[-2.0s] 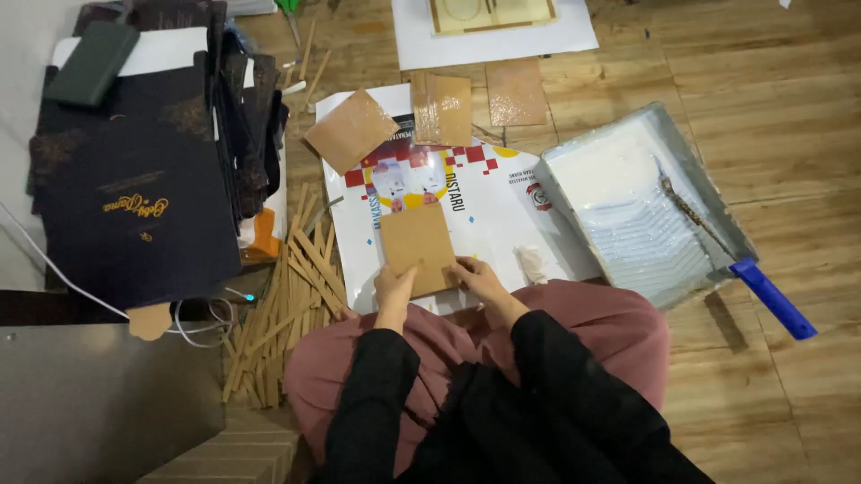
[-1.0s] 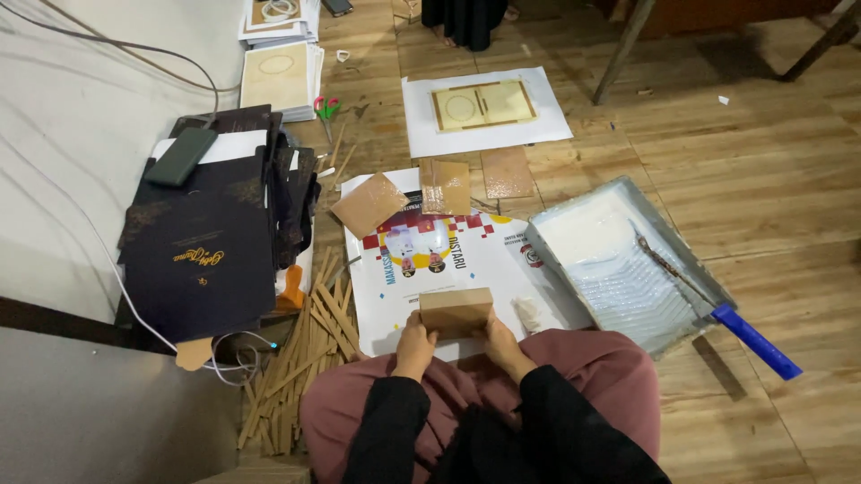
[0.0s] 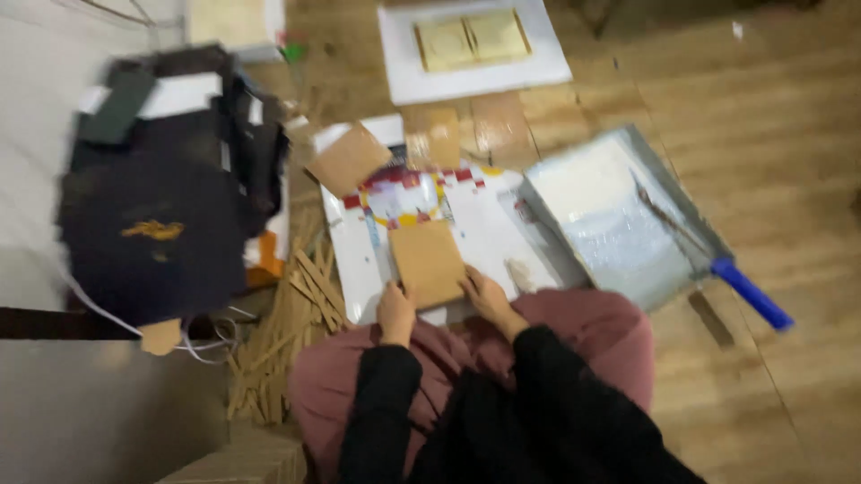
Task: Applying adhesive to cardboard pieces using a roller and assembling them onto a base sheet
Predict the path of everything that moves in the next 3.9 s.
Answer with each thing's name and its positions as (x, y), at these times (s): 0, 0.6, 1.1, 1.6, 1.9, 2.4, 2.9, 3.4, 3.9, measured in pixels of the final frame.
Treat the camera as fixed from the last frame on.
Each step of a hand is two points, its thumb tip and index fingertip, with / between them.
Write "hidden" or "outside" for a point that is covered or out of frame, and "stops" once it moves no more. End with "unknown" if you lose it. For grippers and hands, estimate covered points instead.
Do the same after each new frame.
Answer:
glue roller with blue handle: (700, 249) (687, 233) (708, 237) (706, 231) (722, 254) (712, 276) (723, 298) (728, 252) (725, 260)
left hand: (409, 284)/(398, 289) (410, 293)/(386, 280) (416, 297)/(388, 278) stops
right hand: (460, 280)/(466, 266) (679, 240)/(698, 221) (744, 296)/(738, 249) (745, 280)/(726, 235) (777, 310)/(762, 262) (772, 345)/(742, 288) (796, 382)/(769, 320) (782, 327)/(763, 271) (787, 333)/(762, 277)

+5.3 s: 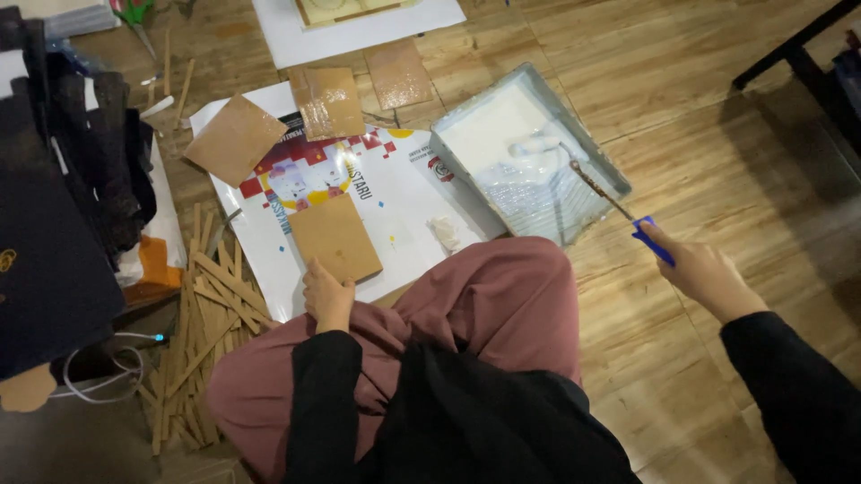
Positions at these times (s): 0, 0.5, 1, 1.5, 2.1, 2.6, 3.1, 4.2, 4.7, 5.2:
glue roller with blue handle: (613, 203) (612, 194) (625, 194) (632, 194) (620, 200) (617, 209) (620, 195) (611, 196) (654, 216) (628, 193)
right hand: (663, 263)/(645, 219) (663, 252)/(642, 208) (672, 251)/(657, 204) (687, 249)/(665, 206) (663, 259)/(649, 215) (674, 265)/(646, 223) (681, 248)/(652, 205) (679, 250)/(644, 203) (732, 265)/(695, 216) (729, 246)/(698, 203)

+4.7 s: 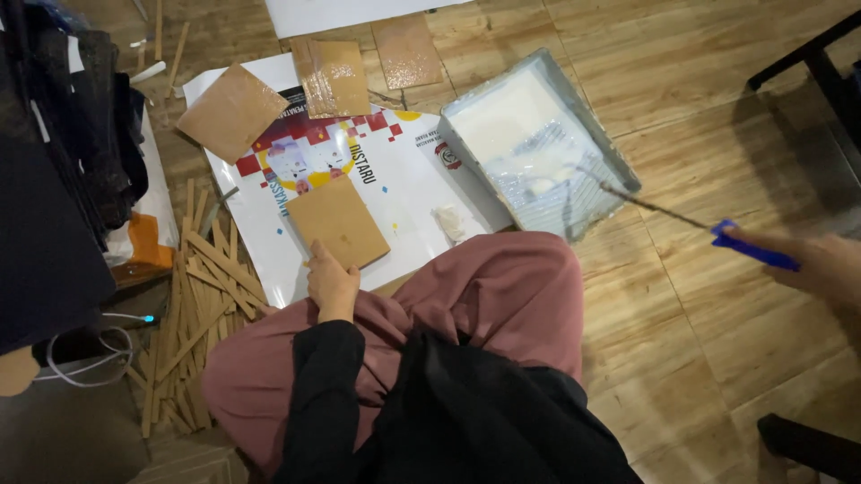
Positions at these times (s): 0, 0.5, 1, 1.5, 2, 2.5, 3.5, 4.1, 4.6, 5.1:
glue roller with blue handle: (666, 212) (640, 187) (621, 178) (640, 167) (681, 188) (679, 168) (673, 196) (659, 208) (649, 217) (622, 213)
left hand: (352, 268)/(313, 244) (352, 270)/(315, 243) (352, 270)/(316, 243) (351, 267)/(316, 241) (354, 268)/(318, 241) (353, 269)/(316, 241) (357, 264)/(319, 236) (534, 218)/(515, 214) (508, 189)/(490, 195) (479, 210)/(474, 201)
right hand: (742, 266)/(707, 215) (740, 246)/(712, 201) (703, 236)/(670, 187) (718, 225)/(689, 177) (767, 245)/(740, 201) (762, 227)/(738, 179) (721, 234)/(697, 182) unknown

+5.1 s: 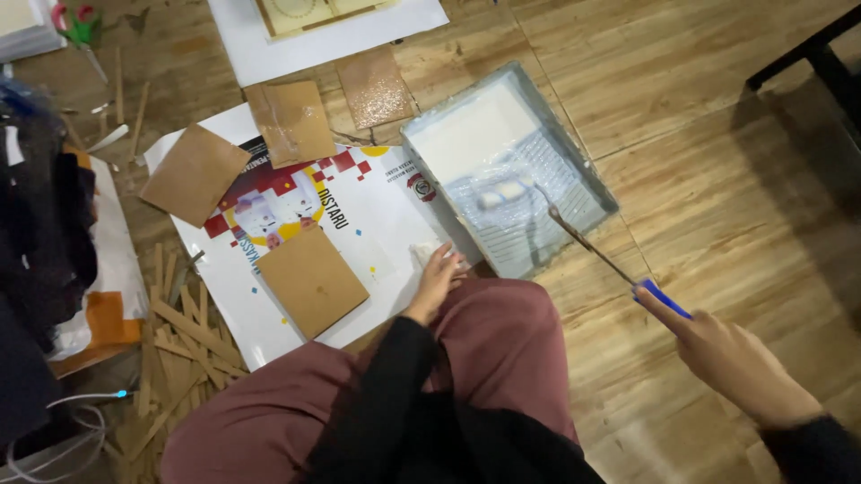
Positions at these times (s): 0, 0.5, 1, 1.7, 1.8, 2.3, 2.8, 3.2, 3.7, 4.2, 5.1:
glue roller with blue handle: (603, 257) (611, 276) (610, 259) (588, 264) (577, 244) (585, 240) (646, 256) (633, 219) (625, 228) (648, 229) (616, 255)
left hand: (455, 255)/(452, 243) (362, 294)/(369, 276) (314, 288)/(315, 277) (324, 289)/(328, 279) (325, 288)/(329, 277) (323, 295)/(327, 283) (328, 297)/(332, 284) (323, 300)/(328, 288) (323, 302)/(329, 291) (303, 303)/(297, 290) (341, 311)/(299, 296)
right hand: (699, 344)/(643, 288) (687, 360)/(647, 305) (701, 352)/(656, 294) (685, 352)/(617, 296) (661, 330)/(601, 273) (656, 319)/(607, 264) (743, 345)/(687, 281) (723, 296)/(676, 235) (719, 300)/(663, 242) (746, 293)/(682, 244) (645, 342)/(642, 332)

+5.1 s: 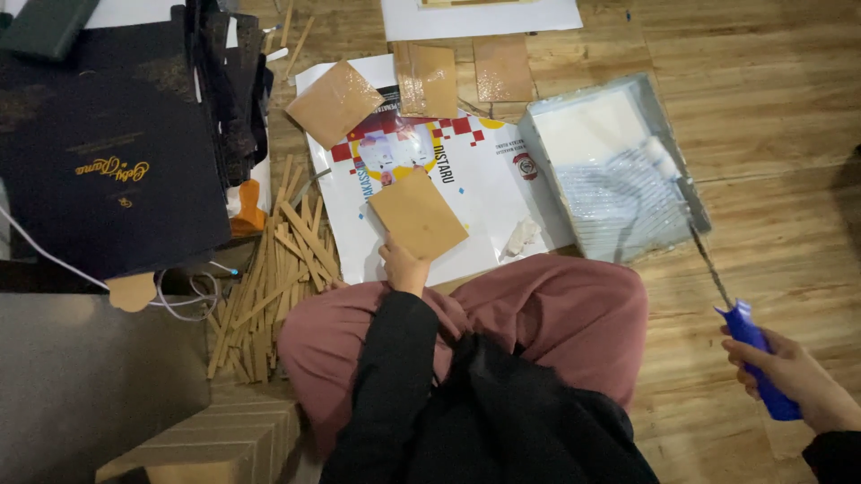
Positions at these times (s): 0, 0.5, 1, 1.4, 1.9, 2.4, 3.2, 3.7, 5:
stack of brown cardboard pieces: (418, 216) (418, 216) (415, 216) (416, 215) (415, 209) (415, 218) (411, 209) (409, 208) (411, 197)
glue roller with blue handle: (708, 262) (695, 275) (673, 271) (672, 259) stops
left hand: (428, 254)/(392, 232) (423, 263)/(387, 235) (420, 233)/(401, 219) (376, 193)/(354, 201) (382, 177)/(352, 173) (397, 191)/(362, 194) (398, 229)/(381, 237) (391, 232)/(376, 239) (403, 238)/(392, 232)
right hand: (725, 343)/(720, 337) (709, 349)/(724, 343) (682, 324)/(711, 315) (524, 176)/(508, 175) (479, 115)/(478, 109) (466, 227)/(468, 217) (448, 246)/(453, 232) (450, 232)/(448, 226) (453, 218)/(452, 211)

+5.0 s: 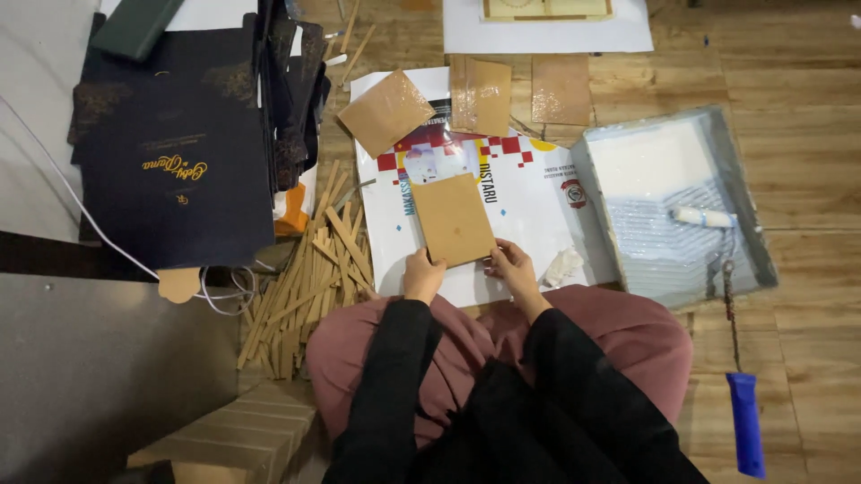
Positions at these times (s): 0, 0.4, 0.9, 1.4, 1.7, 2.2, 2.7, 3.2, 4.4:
glue roller with blue handle: (733, 323) (733, 323) (731, 325) (765, 327) (778, 347) (800, 360) (610, 302) (564, 281) (596, 289)
left hand: (441, 263)/(430, 254) (449, 270)/(436, 253) (449, 273)/(434, 251) (455, 277)/(435, 252) (457, 280)/(436, 254) (454, 279)/(428, 249) (445, 266)/(424, 256) stops
right hand: (494, 249)/(494, 240) (603, 278)/(615, 257) (721, 377)/(744, 382) (774, 392)/(803, 400) (802, 416)/(825, 430) (823, 428)/(855, 459) (665, 392)/(657, 348) (609, 364)/(604, 312) (628, 378)/(623, 323)

